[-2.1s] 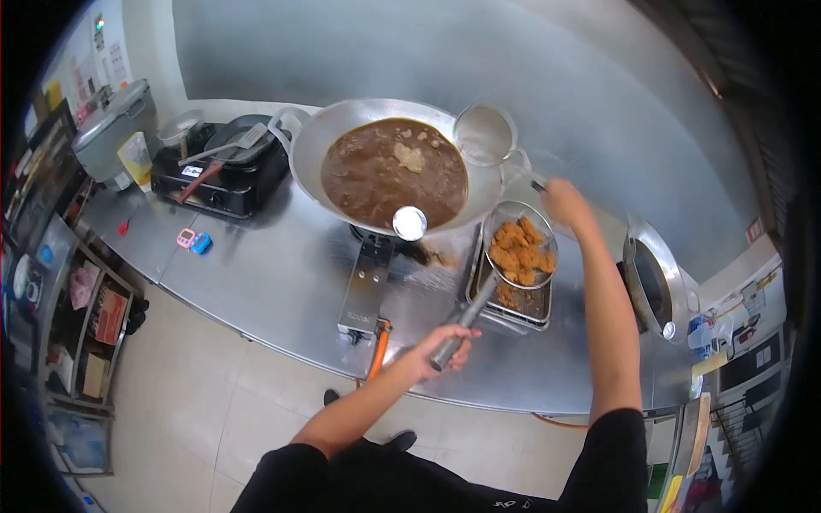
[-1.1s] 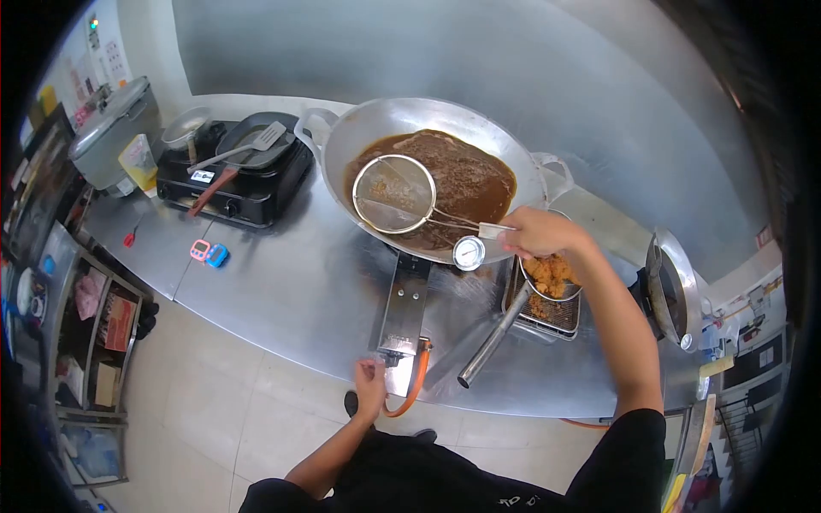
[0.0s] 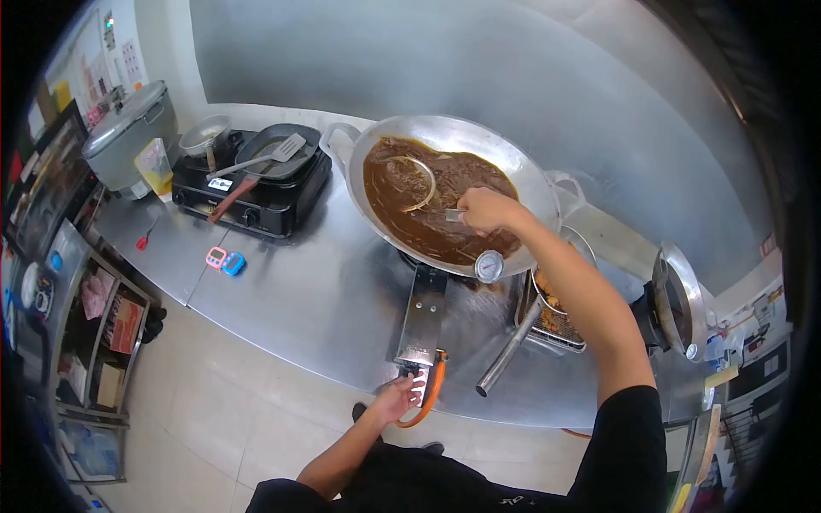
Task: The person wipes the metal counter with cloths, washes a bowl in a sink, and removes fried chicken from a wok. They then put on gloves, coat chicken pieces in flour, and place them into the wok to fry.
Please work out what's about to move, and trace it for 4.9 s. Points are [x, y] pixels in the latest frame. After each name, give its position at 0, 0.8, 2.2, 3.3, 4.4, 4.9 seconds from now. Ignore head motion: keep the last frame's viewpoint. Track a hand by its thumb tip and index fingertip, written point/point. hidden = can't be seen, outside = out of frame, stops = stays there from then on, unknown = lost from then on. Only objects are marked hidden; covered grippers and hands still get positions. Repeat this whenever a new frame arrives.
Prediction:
small fine-mesh skimmer: [404, 183] [581, 223] [564, 327] stops
black gas burner knob: [408, 373] [439, 380] hidden hidden hidden hidden
left hand: [409, 374]/[420, 376] [412, 374]/[423, 379] [524, 451]/[522, 451] [712, 395]/[711, 394] [735, 412]/[733, 416] [721, 408]/[720, 407]
right hand: [467, 220]/[471, 225] [633, 316]/[628, 311] [612, 478]/[622, 470] outside [732, 425]/[734, 426] [728, 435]/[730, 434]

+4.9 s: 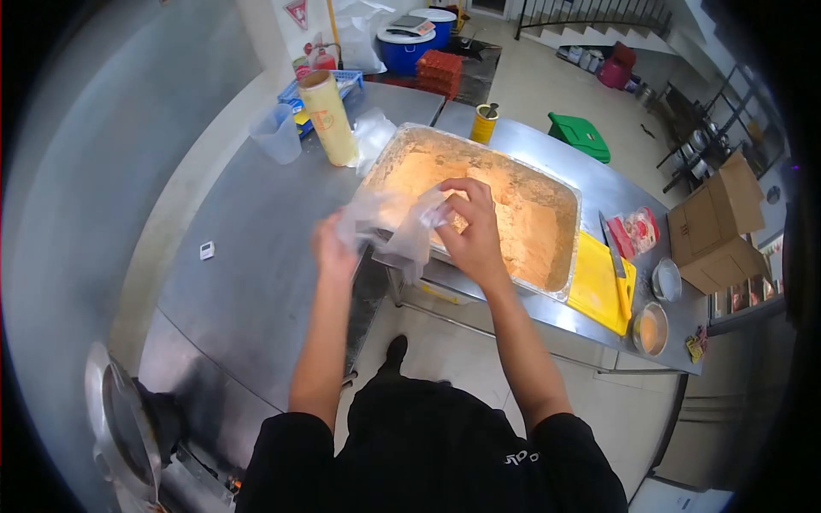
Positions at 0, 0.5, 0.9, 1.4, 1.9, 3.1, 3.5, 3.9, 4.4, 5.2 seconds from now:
left hand: [337, 210]/[340, 205] [393, 224]/[398, 221] [267, 304]/[261, 308] [267, 433]/[260, 437] [313, 382]/[281, 354] [570, 297]/[599, 284] [521, 239]/[527, 189] [465, 233]/[478, 208] [453, 249]/[455, 219] [467, 329]/[450, 322]
right hand: [437, 226]/[440, 215] [406, 205]/[415, 196] [266, 302]/[273, 292] [262, 391]/[254, 386] [322, 380]/[315, 388] [636, 221]/[614, 192] [541, 257]/[531, 240] [546, 237]/[533, 243] [517, 275]/[505, 282] [468, 324]/[478, 332]

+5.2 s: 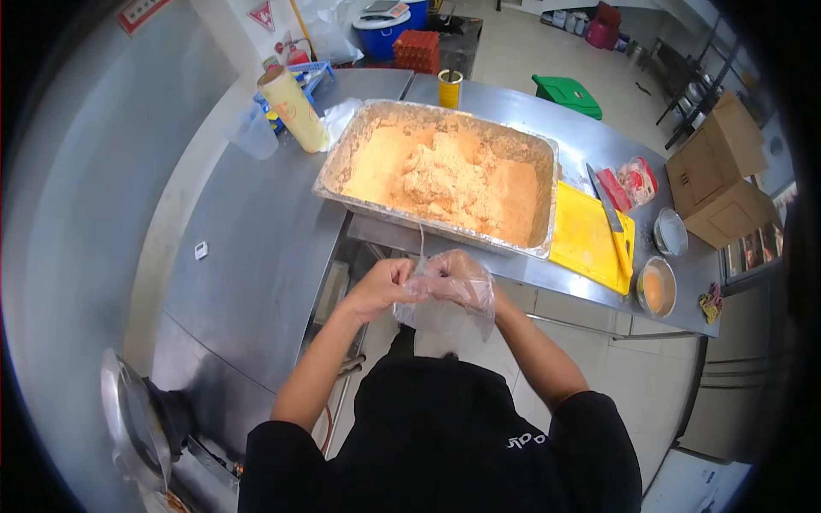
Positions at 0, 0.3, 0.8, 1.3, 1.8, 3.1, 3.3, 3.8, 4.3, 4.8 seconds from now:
left hand: [422, 291]/[401, 283] [401, 271]/[379, 273] [349, 261]/[354, 263] [370, 276]/[397, 259] [340, 247]/[385, 225] [441, 127]/[438, 135] [423, 130]/[418, 142] [448, 162]/[449, 182] [406, 122]/[394, 136] [399, 144]/[387, 141]
right hand: [417, 284]/[434, 294] [410, 265]/[425, 268] [412, 280]/[421, 280] [398, 330]/[402, 322] [397, 329]/[394, 319] [459, 137]/[460, 146] [432, 144]/[440, 147] [476, 171]/[498, 182] [487, 144]/[493, 149] [469, 161]/[479, 156]

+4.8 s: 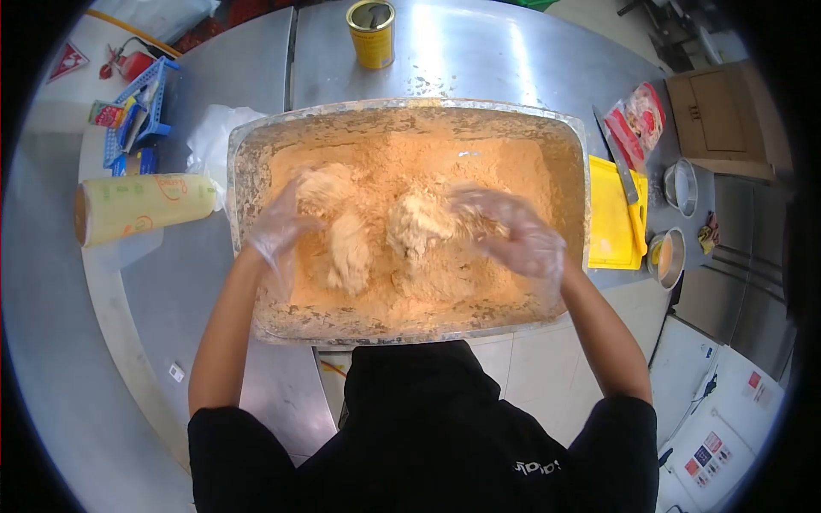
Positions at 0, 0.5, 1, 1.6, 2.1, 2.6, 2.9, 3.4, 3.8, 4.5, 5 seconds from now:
large metal tray of seasoned flour: [409, 221] [409, 221] [409, 221] [409, 221] [409, 221] [362, 255] [356, 446] outside outside outside outside
left hand: [327, 199]/[299, 175] [416, 236]/[407, 232] [373, 248]/[363, 206] [332, 263]/[325, 259] [333, 266]/[330, 242] [265, 287]/[264, 284] [348, 491]/[344, 486] outside outside outside outside
right hand: [468, 228]/[473, 188] [439, 250]/[450, 222] [477, 235]/[467, 197] [520, 258]/[520, 257] [519, 289]/[512, 266] [396, 364]/[374, 348] [368, 471]/[346, 469] outside outside outside outside

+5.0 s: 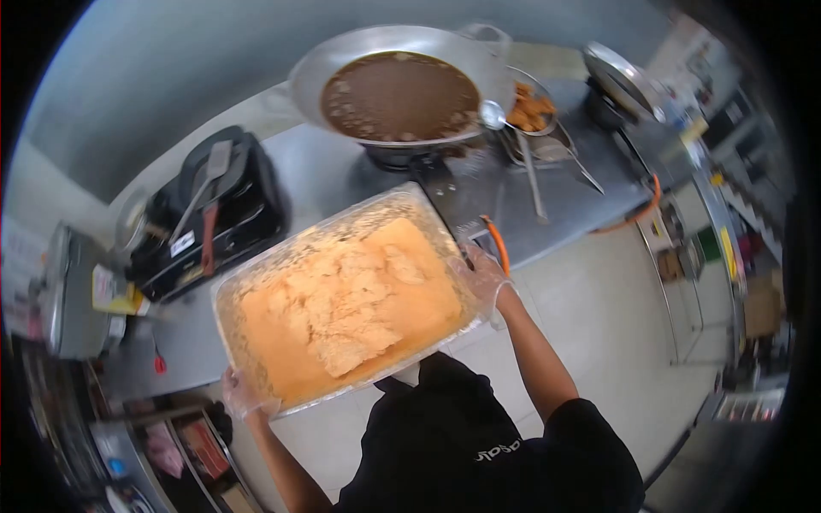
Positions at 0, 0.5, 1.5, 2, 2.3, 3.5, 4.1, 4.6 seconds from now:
small fine-mesh skimmer: [549, 150] [548, 148] [443, 35] [378, 112] [382, 110] [403, 110] [416, 51] [371, 102]
left hand: [241, 372]/[232, 366] [261, 335]/[247, 333] [344, 350]/[335, 351] [350, 345]/[341, 347] [349, 345]/[342, 346] [350, 345]/[342, 346] [350, 345]/[341, 347] [355, 340]/[350, 347]
right hand: [460, 263]/[464, 251] [595, 188]/[595, 181] [492, 46]/[493, 46] [477, 110]/[479, 103] [510, 97]/[503, 92] [519, 93]/[523, 94] [460, 53]/[454, 47] [461, 95]/[464, 92]

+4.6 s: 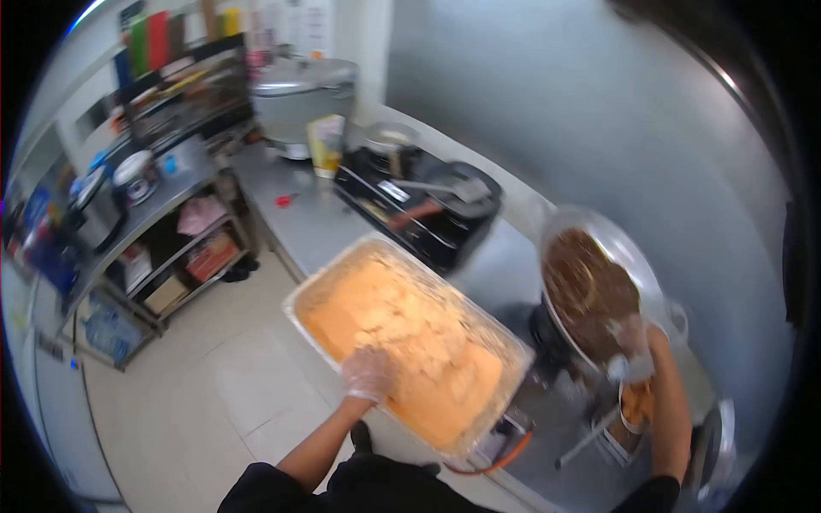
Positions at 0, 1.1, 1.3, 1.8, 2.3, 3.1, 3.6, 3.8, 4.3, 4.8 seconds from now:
small fine-mesh skimmer: [573, 285] [625, 438] [612, 441] [620, 441] stops
handful of flour-coated chicken pieces: hidden hidden hidden [402, 318] [380, 307] [385, 288] [387, 294] [387, 285] [398, 306] [587, 279]
handful of flour-coated chicken pieces: hidden hidden hidden [446, 357] [431, 345] [403, 322] [426, 323] [430, 335] [464, 348] [637, 307]
left hand: [392, 362]/[382, 361] [388, 359]/[384, 352] [375, 353]/[373, 347] [375, 345]/[370, 328] [377, 316]/[374, 292] [379, 285]/[386, 277] [378, 290]/[390, 279] [373, 287]/[385, 274] [384, 310]/[405, 293] [592, 273]/[592, 258]
right hand: [620, 338]/[623, 339] [628, 492]/[626, 497] [614, 494]/[618, 491] [635, 457]/[640, 453] [430, 346]/[446, 335] [419, 329]/[415, 318] [443, 333]/[447, 322] [453, 340]/[452, 331] [486, 354]/[489, 341] [641, 301]/[645, 294]

